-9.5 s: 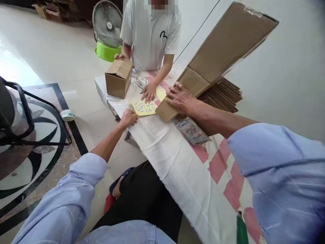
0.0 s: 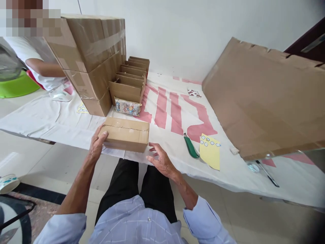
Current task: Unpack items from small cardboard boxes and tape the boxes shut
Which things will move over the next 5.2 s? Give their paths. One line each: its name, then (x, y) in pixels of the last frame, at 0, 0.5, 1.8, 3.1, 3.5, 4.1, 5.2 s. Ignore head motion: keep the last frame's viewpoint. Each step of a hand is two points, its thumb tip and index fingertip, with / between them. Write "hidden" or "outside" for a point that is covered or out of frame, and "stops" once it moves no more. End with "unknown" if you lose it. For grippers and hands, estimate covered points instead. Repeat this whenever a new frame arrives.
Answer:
green utility knife: (191, 146) (191, 146) (156, 126) (172, 123) (172, 125) (179, 133) hidden
right hand: (147, 156)/(147, 144) (149, 142)/(154, 126) (157, 127)/(155, 128) (171, 122)/(172, 126) (172, 126)/(170, 128) (180, 134)/(178, 132) (157, 129)/(153, 130)

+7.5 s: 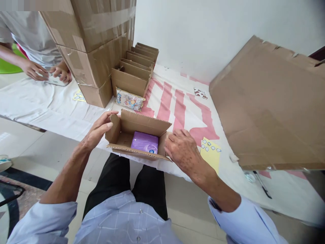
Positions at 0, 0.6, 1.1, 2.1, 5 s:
small cardboard box: (139, 137) (137, 138) (139, 140) (147, 128) (174, 120)
purple tissue pack: (145, 143) (140, 143) (138, 145) (196, 129) (128, 74)
right hand: (167, 142)/(166, 145) (151, 148)/(149, 140) (151, 150)/(146, 139) (204, 102)/(199, 113) (148, 75)/(142, 67)

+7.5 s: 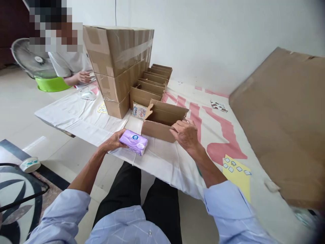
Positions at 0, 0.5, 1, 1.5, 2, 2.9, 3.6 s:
small cardboard box: (164, 122) (147, 117) (158, 117) (159, 118) (162, 119) (161, 124) (163, 123)
small blue-edged white sticker: hidden hidden (147, 109) (151, 109) (153, 115) (160, 120) (160, 120)
left hand: (129, 148)/(129, 137) (129, 148)/(130, 135) (130, 151)/(133, 137) (148, 136)/(146, 108) (149, 135)/(147, 109) (155, 140)/(153, 112) (155, 140)/(153, 112)
right hand: (171, 127)/(171, 130) (155, 120)/(154, 119) (177, 127)/(180, 128) (183, 132)/(184, 133) (184, 124)/(183, 117) (161, 121)/(161, 119) (160, 121)/(161, 122)

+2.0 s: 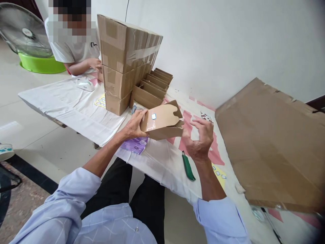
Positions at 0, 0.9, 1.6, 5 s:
small cardboard box: (162, 122) (163, 126) (164, 125) (160, 115)
small blue-edged white sticker: (154, 117) (161, 123) (161, 122) hidden
left hand: (148, 135)/(149, 110) (153, 140)/(155, 114) (153, 140)/(155, 114) (145, 124)/(141, 110)
right hand: (182, 129)/(183, 123) (161, 123)/(162, 122) (160, 123)/(161, 124) (213, 178)/(208, 175)

